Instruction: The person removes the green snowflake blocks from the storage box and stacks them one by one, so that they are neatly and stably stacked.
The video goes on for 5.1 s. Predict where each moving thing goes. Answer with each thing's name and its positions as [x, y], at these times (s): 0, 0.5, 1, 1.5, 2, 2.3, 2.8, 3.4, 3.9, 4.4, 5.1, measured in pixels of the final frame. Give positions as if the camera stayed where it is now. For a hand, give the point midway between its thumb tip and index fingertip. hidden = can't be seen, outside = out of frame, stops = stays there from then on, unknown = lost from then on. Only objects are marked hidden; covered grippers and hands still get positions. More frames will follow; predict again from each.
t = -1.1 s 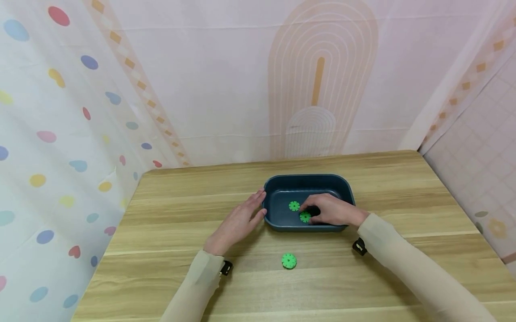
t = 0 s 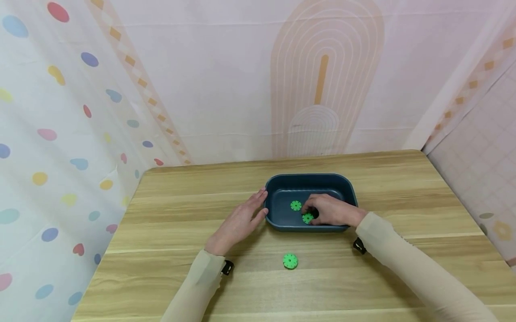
green snowflake block: [307, 218] [307, 212] [305, 213] [303, 221] [300, 231] [298, 237] [295, 248] [292, 256] [290, 259] stops
right hand: [293, 218] [292, 212] [291, 213] [288, 221] [286, 232] [284, 239] [281, 249] [279, 257] [276, 261] stops

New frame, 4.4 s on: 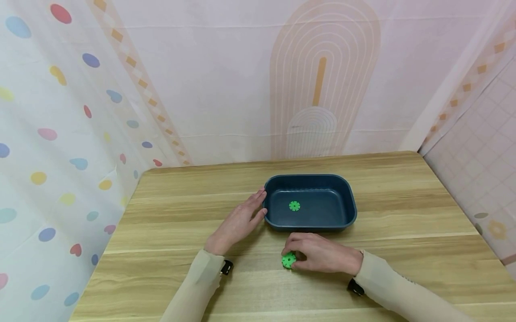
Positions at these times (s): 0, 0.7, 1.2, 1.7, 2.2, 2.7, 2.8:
right hand: [275, 261] [275, 261] [275, 261] [275, 261] [283, 234] [285, 202] [284, 199]

